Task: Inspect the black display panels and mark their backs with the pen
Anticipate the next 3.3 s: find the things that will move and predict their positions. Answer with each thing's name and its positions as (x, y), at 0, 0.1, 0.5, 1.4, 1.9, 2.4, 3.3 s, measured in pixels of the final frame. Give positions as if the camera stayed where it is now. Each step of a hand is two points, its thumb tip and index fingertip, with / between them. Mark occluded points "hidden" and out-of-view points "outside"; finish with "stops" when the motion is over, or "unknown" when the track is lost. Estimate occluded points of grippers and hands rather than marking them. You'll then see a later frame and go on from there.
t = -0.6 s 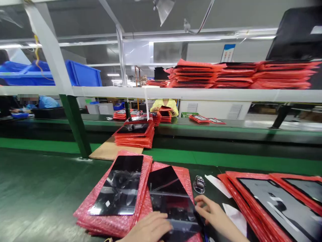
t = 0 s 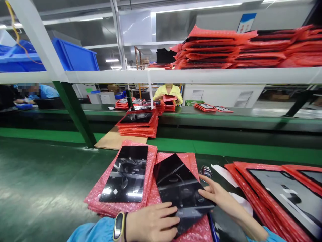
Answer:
black display panel with clear film: (181, 192) (182, 191) (181, 192) (176, 148) (155, 141) (158, 143) (162, 154)
left hand: (172, 234)/(176, 232) (172, 233)/(177, 232) (170, 188)/(169, 196) (155, 131)/(154, 136) (134, 143)/(137, 145) (134, 144)/(138, 146) (138, 144)/(136, 146)
right hand: (197, 187)/(195, 176) (201, 185)/(198, 176) (197, 174)/(186, 174) (210, 131)/(184, 129) (168, 184)/(181, 149) (169, 187)/(165, 161) unknown

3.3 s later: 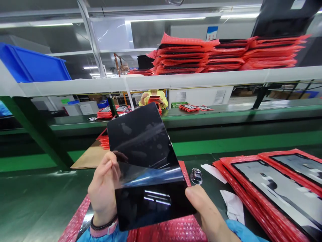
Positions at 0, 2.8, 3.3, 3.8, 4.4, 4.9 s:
black display panel with clear film: (146, 168) (191, 187) (191, 189) (181, 187) (181, 197) (183, 201)

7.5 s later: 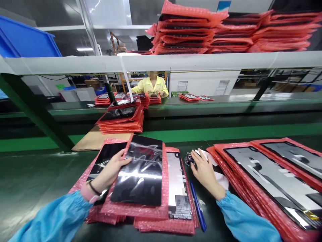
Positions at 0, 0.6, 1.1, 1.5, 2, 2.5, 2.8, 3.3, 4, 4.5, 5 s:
black display panel with clear film: (141, 169) (106, 170) (110, 171) (118, 169) (104, 179) (83, 175) (85, 174) stops
black display panel with clear film: (177, 185) (177, 185) (177, 185) (177, 185) (177, 185) (177, 185) (177, 185) (167, 183) (168, 181) (170, 157) (160, 138)
blue pen: (198, 205) (198, 205) (190, 173) (147, 168) (132, 171) (118, 174) (178, 159) (197, 190) (198, 186) (223, 170) (214, 150)
red bubble wrap sleeve: (138, 208) (96, 208) (98, 209) (98, 210) (79, 224) (61, 218) (77, 149) stops
stack of panels in red bubble wrap: (101, 180) (101, 180) (109, 180) (114, 179) (101, 189) (83, 184) (83, 181) stops
left hand: (136, 159)/(134, 152) (102, 160)/(101, 152) (102, 165)/(106, 166) (109, 166)/(114, 163) (93, 180)/(98, 174) (75, 175)/(80, 170) (81, 163)/(77, 149) (153, 179)/(154, 167) (157, 165)/(155, 162) (161, 151)/(160, 141) (148, 125)/(147, 119)
right hand: (192, 162)/(188, 153) (204, 198)/(192, 196) (177, 170)/(173, 174) (136, 159)/(134, 166) unknown

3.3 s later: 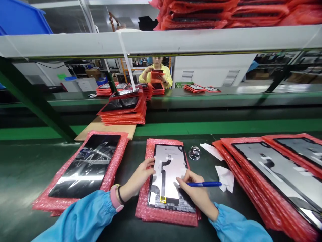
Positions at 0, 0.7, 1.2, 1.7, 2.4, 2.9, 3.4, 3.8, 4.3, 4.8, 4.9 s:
black display panel with clear film: (170, 176) (171, 174) (175, 151) (165, 130) (155, 127) (154, 131) (171, 117) (178, 128) (185, 123) (161, 123) (157, 122)
blue pen: (202, 184) (204, 181) (238, 168) (232, 145) (205, 140) (210, 143) (199, 128) (215, 133) (222, 135) (185, 147) (177, 154)
left hand: (156, 171)/(158, 159) (160, 158)/(158, 155) (165, 144)/(165, 134) (151, 116)/(150, 109) (140, 115)/(139, 108) (140, 117)/(139, 109) (149, 132)/(158, 118) (170, 162)/(183, 153) (150, 119)/(149, 124) (128, 113)/(129, 112) (124, 111)/(126, 110)
right hand: (176, 178)/(187, 187) (181, 171)/(189, 181) (229, 150)/(212, 146) (194, 134)/(186, 133) (178, 130)/(185, 143) (180, 132)/(182, 147) (198, 123)/(181, 115) (201, 128)/(185, 127) (210, 135)/(206, 130) (171, 149)/(167, 130) (161, 160)/(159, 132)

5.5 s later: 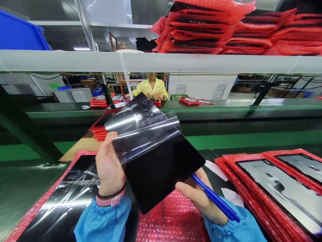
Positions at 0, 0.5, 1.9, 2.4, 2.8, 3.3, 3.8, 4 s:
black display panel with clear film: (152, 151) (147, 151) (163, 169) (182, 183) (197, 187) (202, 185) (201, 184) (200, 181)
blue pen: (214, 197) hidden (209, 190) (262, 199) (310, 207) (253, 169) (245, 162) (242, 159)
left hand: (112, 137)/(113, 134) (106, 135)/(109, 140) (129, 159)/(136, 164) (154, 174)/(156, 190) (164, 179)/(171, 184) (181, 205)/(161, 164) (184, 201)/(166, 158) (183, 185)/(161, 145)

